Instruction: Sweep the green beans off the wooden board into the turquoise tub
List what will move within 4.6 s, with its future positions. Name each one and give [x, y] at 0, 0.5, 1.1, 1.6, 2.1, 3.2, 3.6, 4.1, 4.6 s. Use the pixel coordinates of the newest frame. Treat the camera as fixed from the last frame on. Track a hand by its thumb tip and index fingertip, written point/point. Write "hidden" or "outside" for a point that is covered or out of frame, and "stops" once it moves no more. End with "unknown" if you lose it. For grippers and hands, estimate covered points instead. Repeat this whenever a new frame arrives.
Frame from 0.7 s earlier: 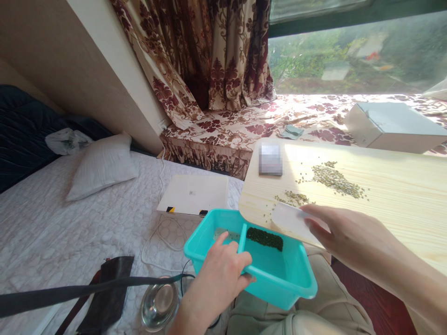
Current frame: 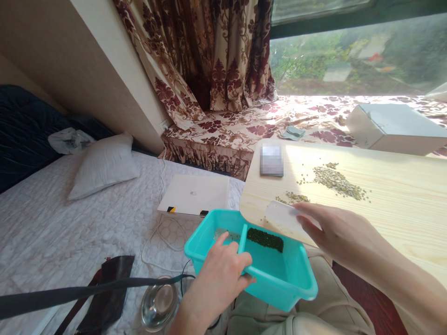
turquoise divided plastic tub: [251, 257] [248, 255] [248, 257] [249, 258] [257, 262] [262, 259] [262, 259] [260, 262] [258, 262]
white scraper card: [288, 221] [279, 221] [287, 219] [283, 223] [303, 221] [307, 221] [303, 221] [302, 224] [300, 224]
left hand: [250, 279]/[244, 273] [247, 277]/[242, 272] [249, 278]/[242, 273] [252, 280]/[244, 272] [262, 283]/[252, 270] [267, 285]/[255, 271] [268, 285]/[256, 273] [264, 283]/[255, 275] [262, 283]/[254, 275]
right hand: [303, 213]/[294, 215] [294, 216]/[284, 217] [303, 213]/[294, 213] [298, 216]/[287, 215] [318, 215]/[310, 210] [317, 212]/[310, 211] [314, 214]/[308, 213] [313, 216]/[302, 213] [315, 217]/[303, 213]

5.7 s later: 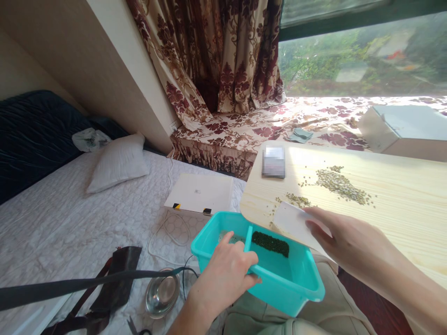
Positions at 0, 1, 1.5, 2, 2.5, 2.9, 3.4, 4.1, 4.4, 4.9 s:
white scraper card: [297, 224] [293, 226] [292, 227] [292, 228] [300, 228] [296, 218] [299, 217] [292, 217] [290, 217] [289, 219]
right hand: [311, 219]/[301, 215] [308, 219]/[298, 216] [307, 221]/[296, 217] [307, 220]/[296, 217] [314, 221]/[304, 217] [309, 210]/[299, 207] [312, 210]/[305, 211] [305, 209]/[297, 209] [303, 210]/[293, 207] [303, 212]/[293, 209]

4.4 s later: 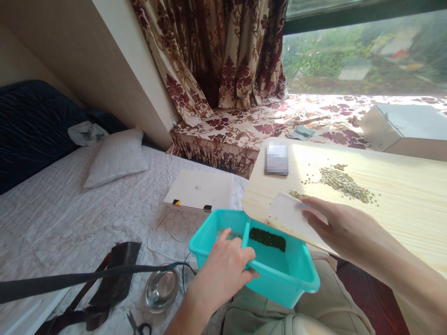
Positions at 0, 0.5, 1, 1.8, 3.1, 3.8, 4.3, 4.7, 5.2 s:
turquoise divided plastic tub: [254, 255] [253, 255] [252, 255] [254, 256] [254, 256] [255, 256] [292, 279] [308, 291] [308, 291]
white scraper card: [293, 215] [292, 217] [290, 223] [301, 220] [299, 222] [303, 224] [322, 231] [304, 232] [296, 225]
left hand: [255, 274]/[247, 266] [255, 274]/[246, 266] [255, 276]/[246, 267] [256, 275]/[248, 268] [255, 274]/[248, 267] [258, 277]/[250, 268] [290, 313]/[279, 298] [314, 328]/[298, 308] [309, 324]/[296, 306]
right hand: [307, 208]/[295, 205] [306, 210]/[295, 207] [305, 217]/[294, 216] [317, 214]/[307, 213] [315, 216]/[304, 214] [322, 217]/[310, 215] [336, 228]/[331, 225] [322, 230]/[315, 230] [313, 220]/[305, 220]

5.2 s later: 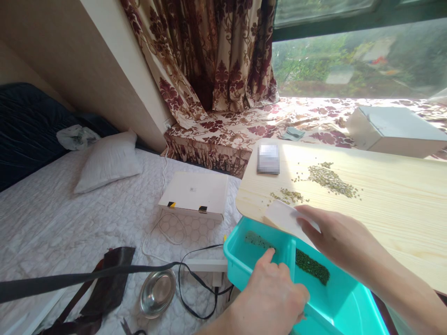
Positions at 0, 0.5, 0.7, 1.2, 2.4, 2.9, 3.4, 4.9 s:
turquoise divided plastic tub: [300, 284] [300, 283] [300, 283] [267, 265] [250, 256] stops
white scraper card: [287, 221] [283, 225] [311, 227] [305, 217] [300, 219] stops
left hand: [302, 315]/[290, 299] [304, 313]/[290, 298] [304, 314]/[290, 298] [267, 292]/[257, 282] [250, 275]/[244, 270] stops
right hand: [302, 215]/[295, 216] [302, 219]/[292, 217] [323, 220]/[316, 219] [320, 211]/[314, 210] [313, 215]/[310, 218] [311, 216]/[308, 219] [310, 217]/[305, 217] [309, 216]/[307, 220]

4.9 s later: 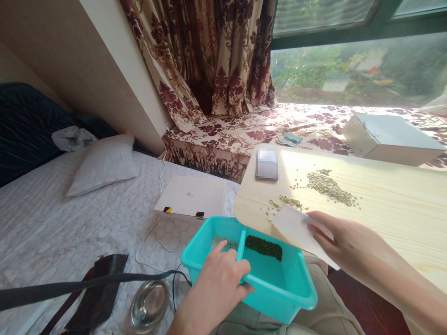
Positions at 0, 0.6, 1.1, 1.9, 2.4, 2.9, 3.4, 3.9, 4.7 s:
turquoise divided plastic tub: [248, 266] [249, 266] [248, 260] [252, 264] [256, 267] [258, 265] [259, 264] [263, 266] [268, 269]
white scraper card: [297, 230] [294, 225] [291, 230] [304, 221] [296, 222] [294, 222] [293, 225] [293, 228] [290, 230]
small cluster of green beans: [288, 203] [287, 202] [288, 204] [279, 203] [277, 203] [281, 200] [282, 202] [286, 202] [287, 203]
left hand: [249, 288]/[244, 280] [249, 287]/[243, 279] [251, 289]/[243, 276] [254, 292]/[247, 279] [260, 297]/[250, 282] [262, 297]/[251, 280] [261, 295]/[253, 282] [266, 300]/[256, 283] [274, 303]/[264, 287]
right hand: [308, 225]/[306, 229] [307, 219]/[303, 219] [305, 223]/[299, 224] [314, 215]/[315, 222] [308, 217]/[308, 222] [304, 219]/[304, 224] [304, 218]/[300, 219] [303, 222]/[302, 224] [300, 224]/[296, 224]

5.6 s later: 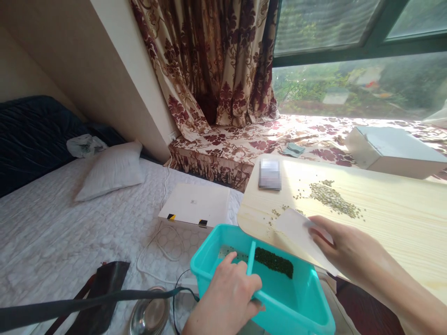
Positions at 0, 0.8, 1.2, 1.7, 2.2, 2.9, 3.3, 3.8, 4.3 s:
turquoise divided plastic tub: [258, 277] [251, 275] [251, 275] [255, 277] [256, 277] [259, 276] [261, 276] [268, 279] [269, 279]
white scraper card: [299, 233] [287, 227] [289, 229] [287, 237] [288, 232] [277, 232] [291, 230] [281, 231] [282, 229]
left hand: [262, 310]/[252, 294] [253, 302]/[245, 290] [254, 302]/[246, 289] [257, 304]/[249, 292] [261, 310]/[251, 291] [262, 310]/[252, 293] [265, 310]/[255, 293] [273, 314]/[263, 296] [275, 315]/[264, 296]
right hand: [310, 229]/[309, 233] [299, 222]/[297, 227] [302, 223]/[300, 228] [300, 230]/[297, 235] [299, 225]/[298, 230] [289, 223]/[286, 230] [301, 226]/[303, 233] [294, 223]/[294, 230] [294, 223]/[293, 230]

